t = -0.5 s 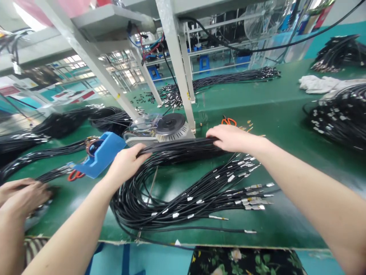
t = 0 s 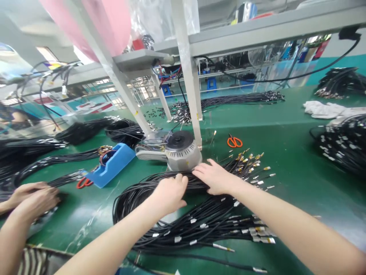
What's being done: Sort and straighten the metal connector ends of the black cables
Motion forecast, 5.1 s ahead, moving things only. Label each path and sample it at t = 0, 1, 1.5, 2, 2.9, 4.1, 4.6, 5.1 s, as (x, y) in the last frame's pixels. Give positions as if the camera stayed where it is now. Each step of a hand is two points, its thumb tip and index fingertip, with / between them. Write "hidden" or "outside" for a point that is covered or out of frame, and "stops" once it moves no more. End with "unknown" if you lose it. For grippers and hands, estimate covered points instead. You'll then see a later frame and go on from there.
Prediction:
bundle of black cables with metal connectors: (183, 214) (193, 207) (190, 207) (161, 204) (187, 207) (178, 212) (189, 210) (185, 206)
single black cable: hidden (182, 179) (121, 175) hidden hidden hidden hidden hidden
left hand: (182, 199)/(182, 184) (189, 192)/(194, 187) (191, 186)/(192, 184) (194, 178)/(193, 179) (185, 156)/(185, 155) (184, 171)/(188, 172) (175, 166)/(180, 167) (176, 166)/(182, 166)
right hand: (209, 188)/(195, 174) (214, 172)/(216, 175) (142, 120)/(144, 125) unknown

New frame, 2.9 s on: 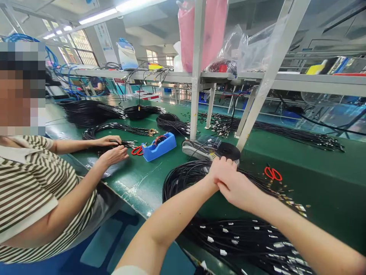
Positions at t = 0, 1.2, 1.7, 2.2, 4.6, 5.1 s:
bundle of black cables with metal connectors: (223, 214) (223, 214) (231, 217) (230, 211) (235, 228) (235, 228)
single black cable: hidden hidden hidden hidden (211, 196) (211, 228)
left hand: (232, 168)/(231, 167) (239, 182)/(238, 183) (231, 174)/(234, 177) (229, 174)/(233, 176) unknown
right hand: (221, 179)/(217, 182) (235, 159)/(232, 162) (190, 191)/(187, 197) unknown

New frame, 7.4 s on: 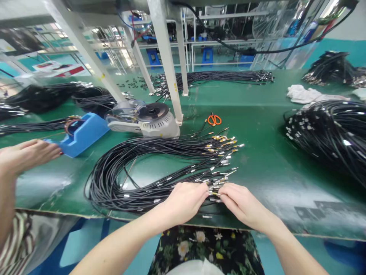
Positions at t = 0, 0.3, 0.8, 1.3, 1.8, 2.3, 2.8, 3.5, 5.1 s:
left hand: (207, 192)/(202, 199) (209, 194)/(203, 202) (210, 194)/(205, 201) (210, 185)/(209, 185) (192, 136)/(189, 134) (192, 132)/(188, 134) (187, 151)/(187, 157) (191, 159)/(185, 164) (119, 165)/(110, 141)
right hand: (223, 196)/(220, 201) (219, 191)/(224, 203) (218, 192)/(220, 203) (222, 190)/(226, 201) (220, 185)/(217, 190) (222, 184)/(222, 192) (210, 156)/(205, 146) (199, 157)/(204, 166) unknown

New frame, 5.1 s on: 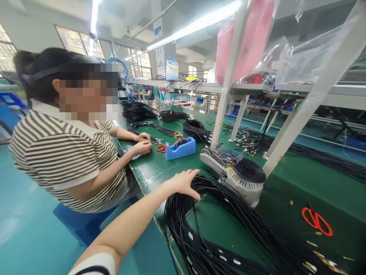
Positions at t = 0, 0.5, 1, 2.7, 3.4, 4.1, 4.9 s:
bundle of black cables with metal connectors: (220, 229) (213, 221) (231, 253) (227, 250) (238, 262) (232, 264) (218, 242)
left hand: (199, 199)/(201, 171) (189, 189)/(194, 174) (196, 197)/(200, 176) outside (213, 265)/(212, 264) (188, 180)/(184, 180) outside/(264, 271)

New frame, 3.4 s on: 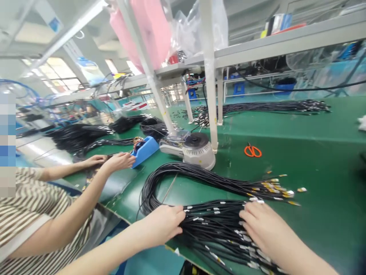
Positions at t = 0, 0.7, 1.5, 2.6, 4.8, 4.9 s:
bundle of black cables with metal connectors: (206, 210) (204, 213) (188, 206) (189, 205) (193, 204) (193, 204)
left hand: (180, 225)/(180, 224) (149, 175)/(147, 177) (226, 209)/(221, 204) (262, 220)/(258, 219) unknown
right hand: (250, 219)/(243, 220) (234, 216)/(232, 222) (271, 214)/(266, 217) (274, 216)/(273, 224) (281, 240)/(275, 238) (282, 243)/(275, 238)

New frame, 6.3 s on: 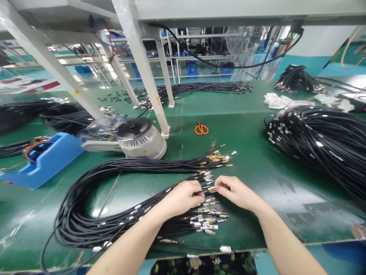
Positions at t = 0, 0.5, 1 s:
left hand: (203, 196)/(200, 203) (209, 193)/(207, 203) (211, 190)/(208, 201)

